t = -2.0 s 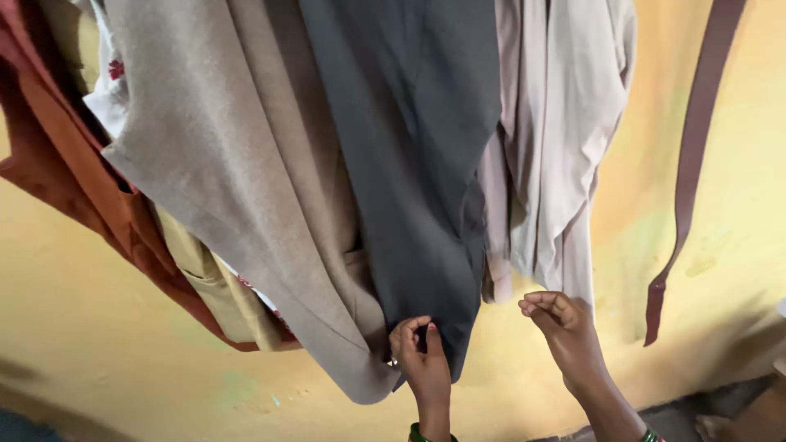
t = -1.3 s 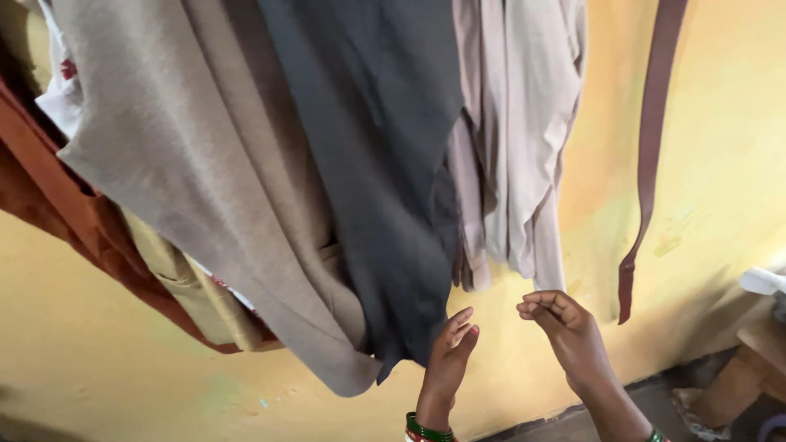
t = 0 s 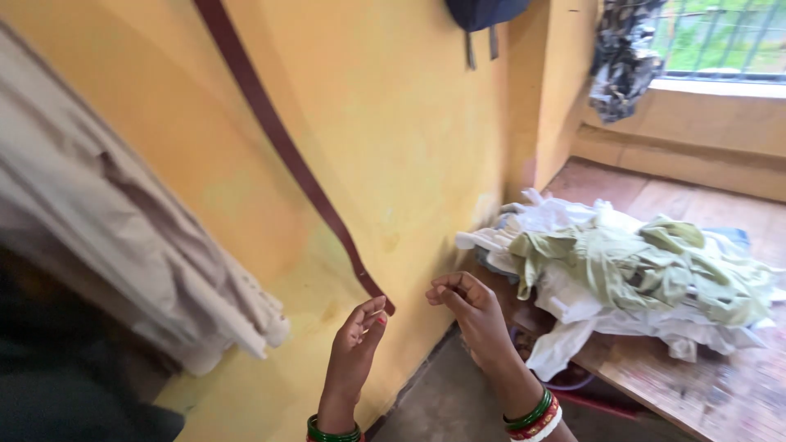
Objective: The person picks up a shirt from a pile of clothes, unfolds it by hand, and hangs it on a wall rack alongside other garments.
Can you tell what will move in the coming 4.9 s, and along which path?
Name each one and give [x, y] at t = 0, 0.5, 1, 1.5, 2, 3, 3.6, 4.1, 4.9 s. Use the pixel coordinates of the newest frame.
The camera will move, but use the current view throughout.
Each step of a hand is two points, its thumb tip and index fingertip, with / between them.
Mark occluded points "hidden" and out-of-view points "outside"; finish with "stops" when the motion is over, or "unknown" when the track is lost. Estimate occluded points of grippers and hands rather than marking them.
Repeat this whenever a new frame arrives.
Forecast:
left hand: [382, 317]/[384, 301] [458, 309]/[457, 291] [479, 284]/[481, 270] [475, 259]/[482, 249] [554, 248]/[563, 241] [637, 232]/[639, 229] [623, 172]/[627, 170] [616, 170]/[619, 168] [591, 185]/[590, 183]
right hand: [442, 289]/[435, 287] [522, 284]/[512, 280] [542, 272]/[535, 270] [524, 264]/[520, 261] [639, 268]/[632, 264] [719, 238]/[709, 234] [710, 181]/[705, 181] [679, 197]/[673, 198] [619, 271]/[628, 253]

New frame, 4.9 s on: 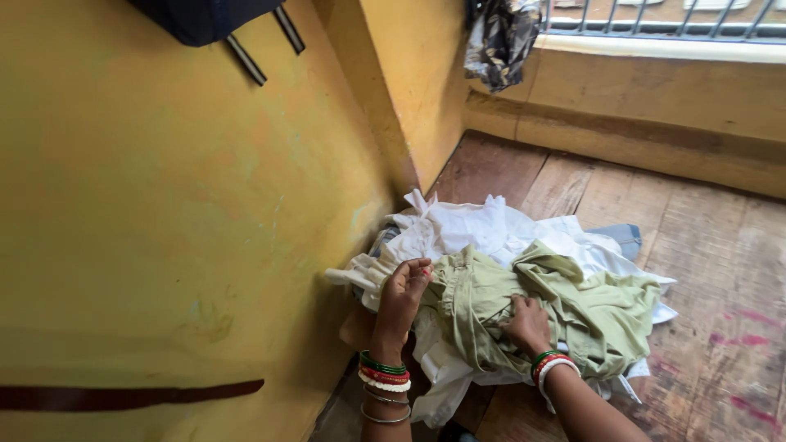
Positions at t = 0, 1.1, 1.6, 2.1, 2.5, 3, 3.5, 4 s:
light green shirt: [540, 309] [534, 282] [509, 257] [497, 185] [485, 237] [523, 279] stops
left hand: [426, 273]/[431, 262] [509, 259]/[508, 237] [456, 235]/[465, 223] [427, 145]/[436, 126] [449, 210]/[455, 183] [431, 302]/[437, 294] [443, 289]/[448, 278] [460, 297]/[457, 291]
right hand: [503, 324]/[515, 298] [525, 244]/[514, 241] [550, 294]/[560, 280] [522, 252]/[545, 208] [537, 266]/[543, 248] [594, 290]/[588, 289] [539, 276]/[537, 270] [544, 299]/[579, 289]

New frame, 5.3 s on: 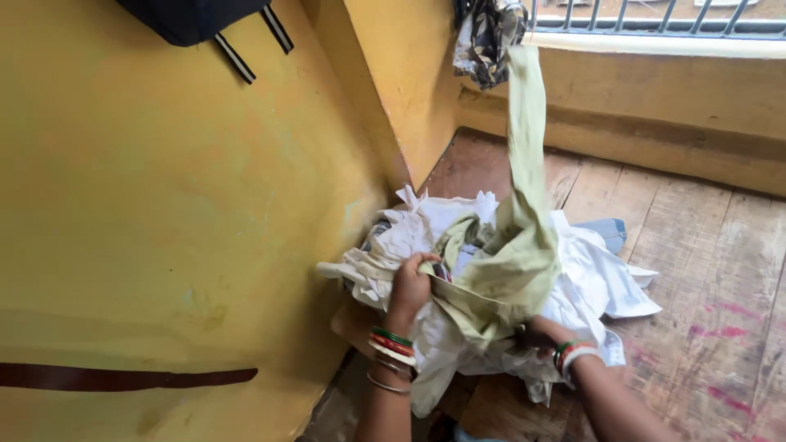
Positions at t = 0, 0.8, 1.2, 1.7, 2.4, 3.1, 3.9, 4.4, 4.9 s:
light green shirt: [504, 270] [508, 251] [489, 251] [484, 260] [494, 250] [499, 249] [500, 246] [494, 251] [488, 259]
left hand: [422, 271]/[439, 254] [438, 261]/[441, 248] [400, 248]/[401, 235] [471, 267]/[470, 247] [469, 248]/[485, 239] [476, 259]/[482, 246] [497, 264]/[493, 244] [491, 247]/[485, 227] [460, 255]/[463, 242]
right hand: [509, 324]/[512, 313] [591, 230]/[600, 235] [545, 233]/[553, 235] [497, 255]/[500, 255] [497, 270]/[508, 233] [535, 236]/[530, 231] [526, 242]/[527, 236] [507, 263]/[514, 246] [498, 264]/[492, 248]

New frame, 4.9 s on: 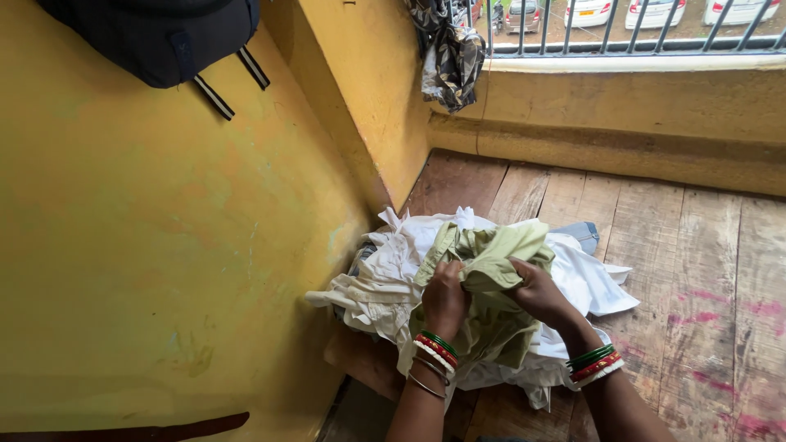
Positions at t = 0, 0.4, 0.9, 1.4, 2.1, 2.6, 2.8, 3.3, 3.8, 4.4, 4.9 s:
left hand: [457, 281]/[459, 267] [494, 276]/[489, 262] [448, 269]/[453, 264] [491, 297]/[480, 272] [486, 295]/[481, 275] [457, 291]/[465, 283] [456, 286]/[464, 272] [495, 298]/[494, 275] [459, 294]/[467, 280] [479, 299]/[481, 283] [469, 297]/[471, 282]
right hand: [496, 286]/[488, 271] [507, 277]/[510, 258] [500, 291]/[498, 263] [514, 278]/[520, 265] [494, 306]/[502, 276] [502, 284]/[497, 269] [496, 299]/[493, 273] [506, 305]/[504, 275] [497, 300]/[493, 280] [501, 311]/[502, 283] [504, 290]/[518, 277]

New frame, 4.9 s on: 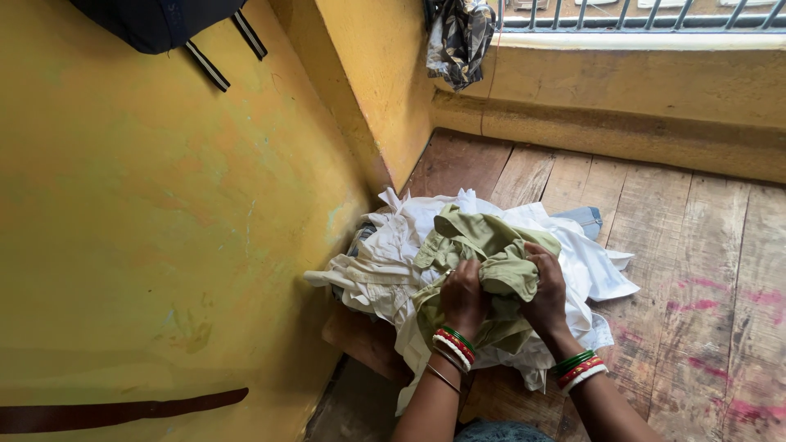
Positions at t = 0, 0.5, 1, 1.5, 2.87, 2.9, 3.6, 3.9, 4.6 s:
light green shirt: [491, 273] [501, 275] [506, 275] [503, 275] [501, 275] [503, 273] [497, 268] [493, 267] [500, 255]
left hand: [474, 279]/[477, 264] [478, 256]/[488, 243] [456, 250]/[459, 248] [462, 243]/[463, 248] [458, 243]/[463, 246] [451, 238]/[458, 240] [439, 206]/[448, 210] [429, 213]/[436, 208] [476, 259]/[486, 242]
right hand: [510, 273]/[526, 260] [569, 253]/[560, 252] [575, 251]/[564, 251] [541, 262]/[541, 261] [542, 271]/[544, 261] [540, 276]/[542, 262] [529, 288]/[527, 272] [529, 280]/[531, 261] [513, 267]/[528, 244]

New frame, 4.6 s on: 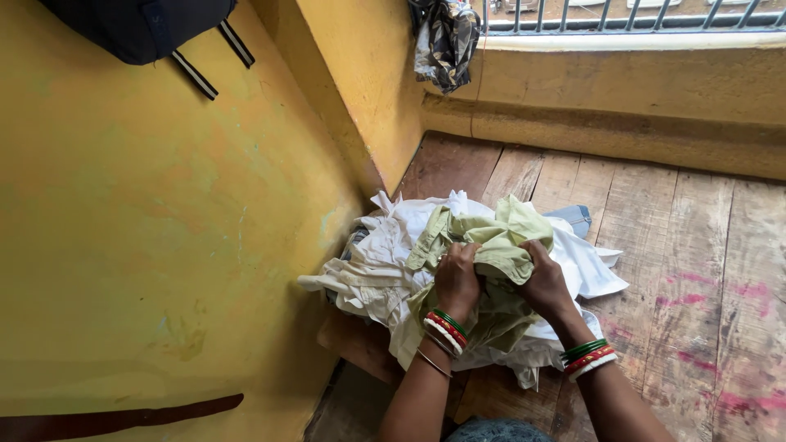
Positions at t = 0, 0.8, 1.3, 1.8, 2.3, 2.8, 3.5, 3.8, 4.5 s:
left hand: [466, 264]/[475, 247] [485, 271]/[473, 252] [487, 268]/[484, 257] [491, 266]/[484, 250] [477, 266]/[477, 237] [468, 266]/[468, 246] [466, 245]/[473, 234] [437, 240]/[458, 232] [471, 254]/[477, 250]
right hand: [502, 272]/[516, 248] [501, 270]/[507, 259] [497, 277]/[513, 250] [498, 269]/[504, 253] [507, 278]/[502, 241] [493, 265]/[501, 230] [484, 270]/[501, 250] [484, 268]/[496, 243] [553, 223]/[551, 220]

